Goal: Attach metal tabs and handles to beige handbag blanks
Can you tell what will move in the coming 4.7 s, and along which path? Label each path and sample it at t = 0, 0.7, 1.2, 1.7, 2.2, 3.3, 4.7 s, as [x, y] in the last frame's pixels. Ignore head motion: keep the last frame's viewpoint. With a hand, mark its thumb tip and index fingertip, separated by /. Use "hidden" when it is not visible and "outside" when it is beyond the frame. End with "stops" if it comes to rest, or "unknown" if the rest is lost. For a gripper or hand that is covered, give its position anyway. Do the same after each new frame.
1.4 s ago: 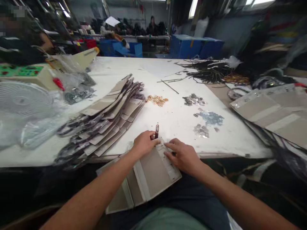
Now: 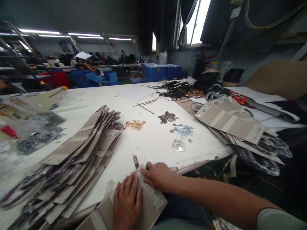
beige handbag blank with handles: [122, 214] [117, 213] [118, 226] [119, 227] hidden [119, 229] [118, 227]
square metal backing plate: hidden [171, 131] [160, 149] [147, 191] [147, 192] [148, 193] [150, 191]
right hand: [144, 182]/[141, 172] [173, 133]/[170, 131] [161, 150]/[160, 148] [147, 190]/[147, 190] [147, 190]/[147, 191] [151, 186]/[149, 187] [152, 191]/[153, 192]

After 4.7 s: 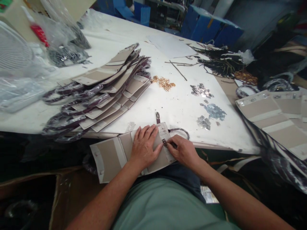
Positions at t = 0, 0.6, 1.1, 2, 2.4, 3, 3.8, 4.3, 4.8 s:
beige handbag blank with handles: [133, 153] [133, 153] [133, 152] [134, 156] [136, 144] [134, 145] [134, 154] stops
hand tool with wrapped handle: hidden hidden hidden hidden [222, 135] [230, 132] [224, 124] [186, 139] [186, 139]
shiny rectangular metal tab: hidden hidden hidden hidden hidden [214, 111] [205, 104] [160, 129] [160, 129]
right hand: [167, 143]/[167, 144] [166, 140]/[167, 143] [167, 138]/[165, 142] [171, 133]/[168, 135] [208, 115]/[206, 115] [219, 113]/[216, 113] [210, 107]/[208, 107] [161, 131]/[163, 132] [161, 131]/[163, 131]

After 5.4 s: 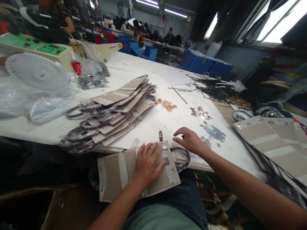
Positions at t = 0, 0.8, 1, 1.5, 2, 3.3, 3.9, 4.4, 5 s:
beige handbag blank with handles: [138, 172] [139, 170] [140, 169] [141, 169] [143, 175] [144, 178] [145, 177] [145, 176] [145, 173]
hand tool with wrapped handle: hidden hidden [182, 140] [176, 139] [176, 138] [166, 135] [165, 141] [171, 135] [180, 149]
left hand: [163, 160]/[163, 146] [162, 148]/[164, 147] [162, 147]/[164, 147] [162, 148]/[164, 147] [162, 142]/[157, 144] [162, 143]/[158, 145] [160, 142]/[156, 147] [159, 142]/[156, 144] [168, 190]/[171, 164]
right hand: [174, 138]/[174, 137] [169, 143]/[168, 143] [181, 123]/[183, 131] [187, 123]/[188, 133] [172, 128]/[175, 141] [156, 129]/[164, 142] [166, 126]/[171, 139] [164, 129]/[168, 142] [178, 133]/[180, 145]

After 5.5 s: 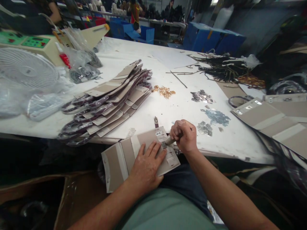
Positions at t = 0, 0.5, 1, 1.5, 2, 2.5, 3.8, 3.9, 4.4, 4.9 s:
beige handbag blank with handles: [140, 158] [139, 157] [139, 157] [138, 157] [138, 161] [135, 161] [135, 163] [136, 162] [136, 194] hidden
hand tool with wrapped handle: [172, 139] [169, 140] [169, 141] [171, 137] [160, 141] [148, 142] [195, 194] [194, 194] [194, 196] hidden
left hand: [163, 175]/[167, 151] [164, 173]/[166, 151] [164, 174]/[166, 150] [163, 174]/[167, 150] [161, 175]/[166, 151] [160, 173]/[165, 150] [161, 173]/[166, 153] [161, 173]/[166, 153] [155, 181]/[159, 150] unknown
right hand: [177, 121]/[181, 133] [172, 124]/[176, 136] [173, 124]/[177, 136] [184, 118]/[186, 129] [151, 124]/[159, 136] [138, 143]/[151, 146] [178, 158]/[182, 168] [177, 160]/[179, 167] [175, 199]/[165, 187] unknown

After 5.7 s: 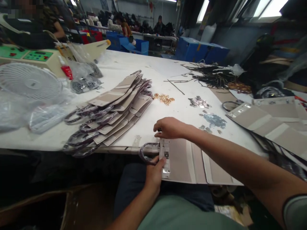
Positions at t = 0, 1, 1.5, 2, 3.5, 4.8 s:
beige handbag blank with handles: [197, 162] [198, 157] [198, 158] [199, 159] [197, 158] [188, 158]
hand tool with wrapped handle: hidden [169, 136] [165, 139] [189, 142] [187, 144] hidden
left hand: [167, 157]/[167, 155] [168, 153]/[167, 156] [168, 153]/[167, 156] [169, 154]/[167, 155] [159, 147]/[159, 136] [159, 148]/[158, 137]
right hand: [157, 137]/[158, 136] [159, 129]/[165, 141] [157, 133]/[165, 144] [175, 130]/[180, 138] [164, 141]/[165, 143] [178, 128]/[177, 130]

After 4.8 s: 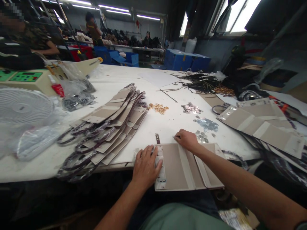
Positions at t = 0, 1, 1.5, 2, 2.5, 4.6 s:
hand tool with wrapped handle: hidden hidden hidden [166, 144] [181, 134] [154, 136]
shiny rectangular metal tab: [175, 136] [160, 149] [160, 149] [159, 147] [160, 146] hidden
left hand: [160, 160]/[158, 148] [161, 161]/[157, 147] [160, 159]/[157, 147] [157, 148]/[156, 148] [161, 146]/[159, 146] unknown
right hand: [176, 137]/[175, 138] [162, 148]/[160, 150] [163, 147]/[162, 147] [163, 148]/[162, 148] [170, 131]/[170, 135] [146, 136]/[155, 141]

